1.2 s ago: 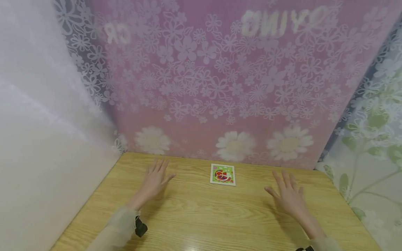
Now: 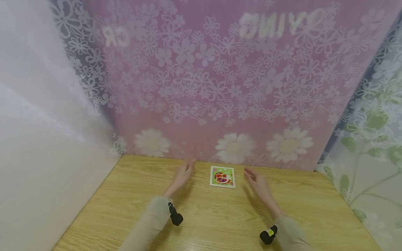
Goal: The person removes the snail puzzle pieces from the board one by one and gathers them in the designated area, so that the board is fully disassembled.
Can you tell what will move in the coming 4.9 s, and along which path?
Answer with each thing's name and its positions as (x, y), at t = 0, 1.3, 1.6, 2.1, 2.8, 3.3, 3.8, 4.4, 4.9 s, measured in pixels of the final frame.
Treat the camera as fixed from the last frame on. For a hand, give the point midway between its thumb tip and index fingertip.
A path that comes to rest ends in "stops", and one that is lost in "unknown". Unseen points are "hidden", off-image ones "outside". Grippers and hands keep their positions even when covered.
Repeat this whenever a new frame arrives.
snail puzzle board: (222, 177) (222, 178) (222, 179) (223, 182) (223, 186) (223, 187) (223, 190) (223, 193) (224, 197)
green puzzle piece with purple flower: (215, 171) (215, 172) (215, 173) (216, 176) (216, 178) (216, 180) (216, 183) (216, 186) (216, 189)
green puzzle piece with white spots: (222, 172) (222, 172) (222, 173) (223, 176) (223, 179) (223, 180) (223, 183) (223, 186) (224, 189)
left hand: (199, 161) (211, 170) (211, 171) (212, 174) (212, 177) (212, 179) (212, 182) (212, 185) (211, 189)
right hand: (249, 169) (241, 175) (241, 177) (242, 180) (242, 183) (242, 185) (242, 187) (243, 191) (243, 193)

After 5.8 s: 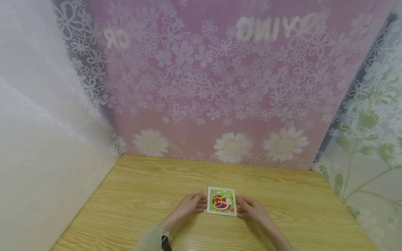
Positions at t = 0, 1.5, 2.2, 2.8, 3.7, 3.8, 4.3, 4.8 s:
left hand: (210, 194) (207, 199) (204, 189) (209, 185) (216, 188) (216, 189) (217, 191) (219, 191)
right hand: (241, 198) (247, 202) (237, 200) (224, 212) stops

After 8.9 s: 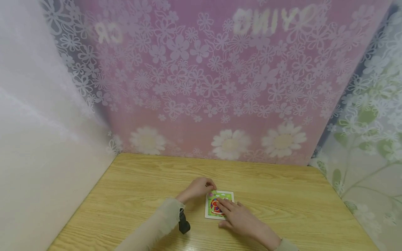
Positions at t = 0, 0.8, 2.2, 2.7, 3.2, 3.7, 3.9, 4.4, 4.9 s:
green puzzle piece with purple flower: (211, 195) (213, 196) (204, 187) (194, 183) (179, 177) (164, 175) (159, 174) (153, 176) (153, 178)
left hand: (219, 188) (218, 192) (208, 183) (197, 178) (182, 173) (168, 171) (162, 170) (157, 172) (157, 175)

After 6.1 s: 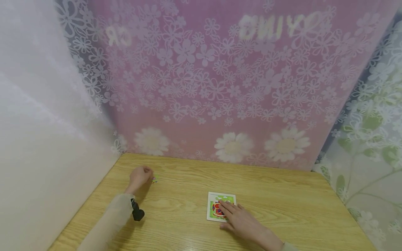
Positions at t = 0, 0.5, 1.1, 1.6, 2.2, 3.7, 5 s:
left hand: (157, 172) (165, 169) (181, 174) (198, 178) (215, 184) (222, 192) (222, 191)
right hand: (223, 214) (223, 213) (224, 213) (227, 213) (231, 216) stops

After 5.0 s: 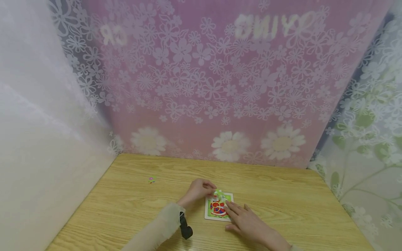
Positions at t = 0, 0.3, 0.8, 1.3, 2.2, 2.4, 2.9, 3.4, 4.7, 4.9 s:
green puzzle piece with white spots: (219, 193) (216, 190) (212, 188) (201, 185) (171, 174) (170, 176) (169, 179) stops
left hand: (220, 190) (217, 187) (213, 185) (203, 182) (173, 171) (172, 173) (171, 176) (171, 178) (198, 181) (204, 182)

